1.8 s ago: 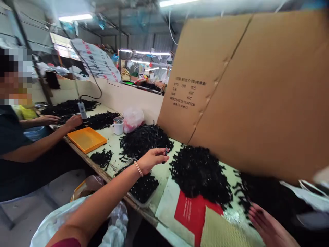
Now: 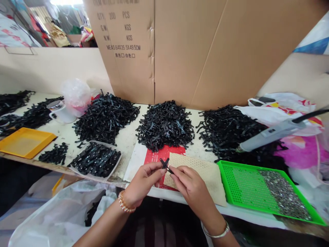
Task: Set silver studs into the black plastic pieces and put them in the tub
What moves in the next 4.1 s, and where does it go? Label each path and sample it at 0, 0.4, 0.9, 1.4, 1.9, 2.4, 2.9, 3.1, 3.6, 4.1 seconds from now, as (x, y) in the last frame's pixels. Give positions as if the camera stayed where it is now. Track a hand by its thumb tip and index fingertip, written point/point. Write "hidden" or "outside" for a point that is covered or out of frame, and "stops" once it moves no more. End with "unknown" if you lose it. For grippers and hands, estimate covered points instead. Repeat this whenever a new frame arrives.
black plastic strip: (163, 164) (162, 165) (156, 162) (166, 163) (167, 176) (168, 177) (168, 174) (167, 175) (171, 178) (171, 175)
black plastic strip: (170, 171) (168, 173) (160, 173) (169, 177) (169, 190) (170, 195) (167, 190) (166, 191) (169, 198) (169, 193)
short black plastic connector: hidden hidden (184, 146) (178, 156) (174, 166) (176, 172) (173, 173) (176, 170) (177, 172) (176, 170)
left hand: (167, 171)/(169, 170) (167, 166)/(165, 173) (159, 162)/(159, 168) (167, 165)/(167, 173) (171, 179)/(171, 184) (173, 180)/(173, 185) (172, 177)/(172, 182) (171, 179)/(171, 185) (173, 184)/(175, 193) (173, 180)/(175, 188)
right hand: (174, 176)/(168, 167) (171, 179)/(165, 171) (186, 148)/(185, 146) (176, 159)/(177, 160) (172, 175)/(174, 170) (174, 179)/(176, 177) (175, 177)/(173, 173) (176, 172)/(174, 171) stops

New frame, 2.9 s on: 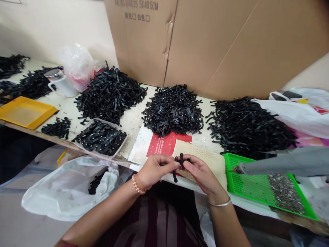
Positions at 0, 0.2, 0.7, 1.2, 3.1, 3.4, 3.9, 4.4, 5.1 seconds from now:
black plastic strip: (177, 161) (176, 162) (181, 164) (180, 162) (169, 152) (172, 155) (204, 152) (218, 158) (218, 159)
black plastic strip: (175, 176) (175, 176) (178, 183) (178, 179) (176, 173) (182, 168) (207, 173) (217, 176) (217, 177)
short black plastic connector: (182, 160) (184, 158) (186, 160) (186, 157) (175, 157) (178, 159) (209, 166) (221, 170) (221, 171)
grey corded electric screwdriver: (285, 163) (285, 163) (285, 163) (285, 163) (285, 163) (285, 163) (294, 148) outside outside
left hand: (182, 164)/(180, 168) (181, 165)/(179, 171) (185, 170)/(183, 178) (185, 167)/(182, 175) (176, 159)/(175, 160) (182, 164)/(180, 163) (214, 163)/(205, 160) (229, 170)/(220, 166) (227, 170)/(219, 167)

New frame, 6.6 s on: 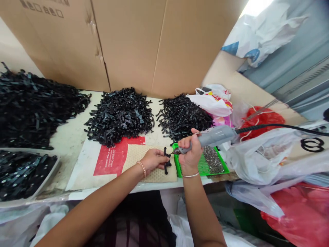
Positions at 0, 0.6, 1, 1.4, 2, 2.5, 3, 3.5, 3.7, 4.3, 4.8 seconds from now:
grey corded electric screwdriver: (208, 139) (200, 139) (201, 140) (199, 141) (196, 137) (226, 164) (221, 160) (222, 161) (232, 159) (201, 150) (200, 149)
right hand: (195, 135)/(193, 132) (187, 134)/(187, 132) (188, 137)/(188, 133) (185, 137)/(185, 134) (182, 137)/(182, 133) (207, 156)/(208, 153) (202, 155)/(203, 152) (206, 154)/(207, 149) (211, 151)/(208, 144) (187, 144)/(187, 141) (186, 145)/(186, 142)

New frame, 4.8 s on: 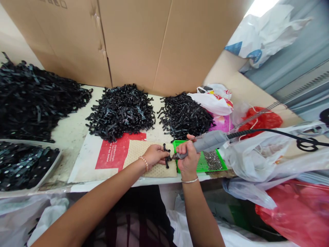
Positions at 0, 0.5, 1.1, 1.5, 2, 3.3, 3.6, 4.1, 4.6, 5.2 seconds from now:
grey corded electric screwdriver: (203, 144) (200, 145) (201, 144) (200, 144) (200, 143) (199, 144) (195, 142) (226, 151) (219, 156) (218, 157)
right hand: (188, 141)/(188, 139) (185, 142)/(185, 139) (186, 141)/(186, 138) (185, 142)/(186, 138) (186, 140)/(186, 137) (184, 142)/(184, 140) (180, 143)/(179, 142) (204, 146)/(204, 143) (204, 153)/(205, 150) (203, 153)/(203, 151)

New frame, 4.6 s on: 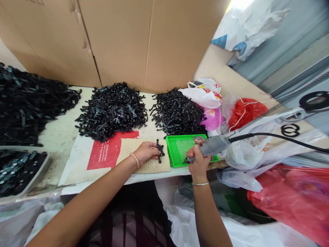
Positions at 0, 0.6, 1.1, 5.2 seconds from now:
grey corded electric screwdriver: (208, 148) (207, 148) (217, 140) hidden
left hand: (162, 154)/(162, 149) (163, 154)/(162, 149) (164, 154)/(162, 149) (9, 180)/outside
right hand: (194, 145)/(196, 142) (193, 146)/(194, 144) (200, 136)/(198, 134) unknown

